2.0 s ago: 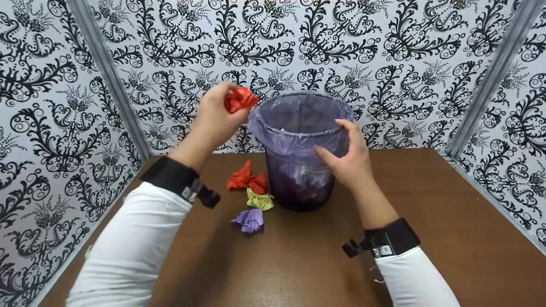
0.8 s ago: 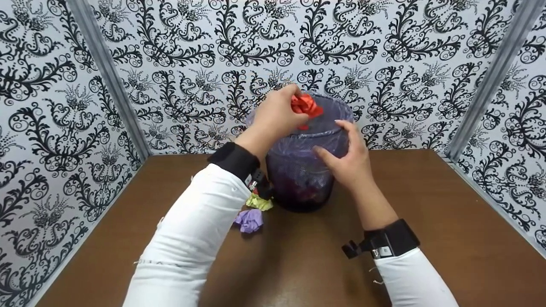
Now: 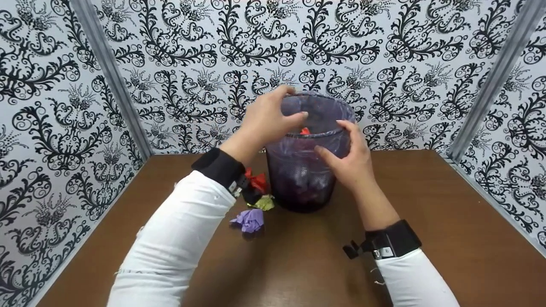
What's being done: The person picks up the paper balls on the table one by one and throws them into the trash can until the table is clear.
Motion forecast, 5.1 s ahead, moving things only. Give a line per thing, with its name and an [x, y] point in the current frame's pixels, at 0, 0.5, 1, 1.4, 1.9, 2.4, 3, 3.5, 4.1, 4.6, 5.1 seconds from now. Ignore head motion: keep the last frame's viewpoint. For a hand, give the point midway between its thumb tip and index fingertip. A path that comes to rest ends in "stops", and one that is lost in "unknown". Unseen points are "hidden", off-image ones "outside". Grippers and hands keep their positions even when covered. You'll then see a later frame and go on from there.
pointed red paper ball: [248, 173] [248, 173] [248, 173] [248, 173] [245, 176] [239, 178] [228, 163] [224, 127] [259, 97] [292, 100] [303, 108]
left hand: [304, 105] [260, 111] [243, 145] [246, 171] [245, 184] [240, 190] [231, 173] [229, 139] [267, 107] [295, 112] [304, 117]

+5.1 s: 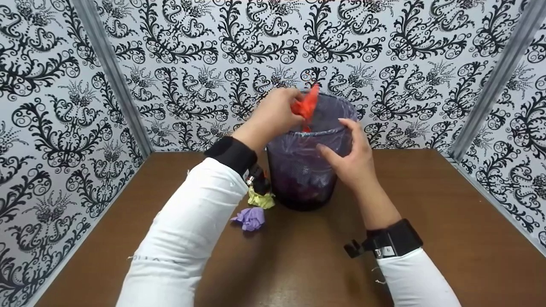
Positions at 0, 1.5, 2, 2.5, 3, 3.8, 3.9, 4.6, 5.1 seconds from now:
pointed red paper ball: [305, 106] [286, 128] stops
small red paper ball: [260, 181] [260, 181] [260, 181] [262, 181] [262, 182] [242, 160] [240, 158] [235, 109] [277, 98]
left hand: [306, 116] [249, 153] [261, 176] [264, 186] [259, 183] [242, 166] [240, 163] [237, 117] [278, 105]

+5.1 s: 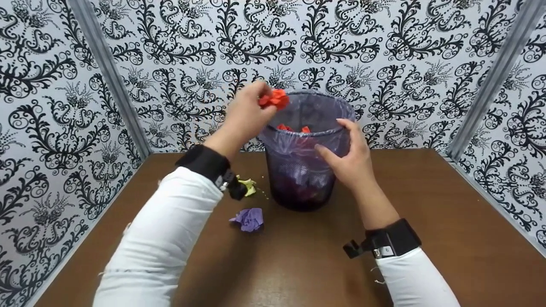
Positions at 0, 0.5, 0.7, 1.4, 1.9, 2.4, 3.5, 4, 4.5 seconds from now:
small red paper ball: [275, 99] [304, 109] [310, 111] hidden hidden hidden hidden hidden hidden
yellow paper ball: [247, 186] [247, 186] [247, 186] [247, 186] [247, 186] [247, 186] [244, 191] [243, 190] [248, 164]
left hand: [276, 106] [303, 114] [307, 115] [301, 109] [244, 111] [238, 154] [240, 194] [237, 190] unknown

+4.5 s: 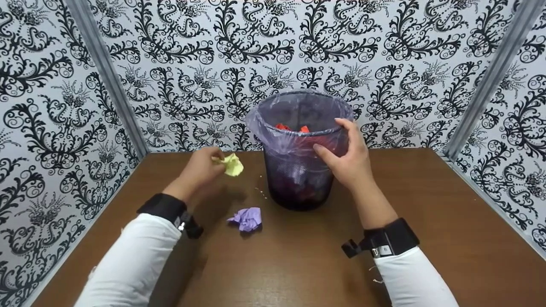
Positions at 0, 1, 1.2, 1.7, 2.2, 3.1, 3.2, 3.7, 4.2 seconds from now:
yellow paper ball: [246, 164] [258, 99] [271, 96] [292, 106] [285, 124] stops

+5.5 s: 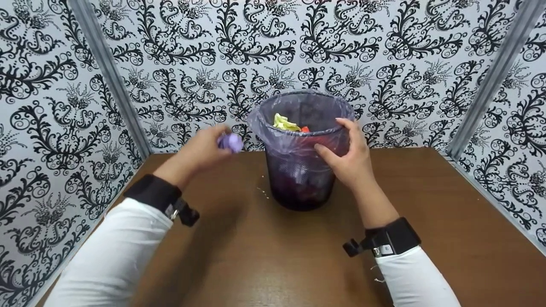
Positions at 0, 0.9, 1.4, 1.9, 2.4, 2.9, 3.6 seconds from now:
purple paper ball: [230, 142] [282, 91] [314, 102] [326, 127] hidden hidden hidden
left hand: [236, 149] [285, 94] [317, 103] [315, 110] [278, 127] [280, 134] [280, 135]

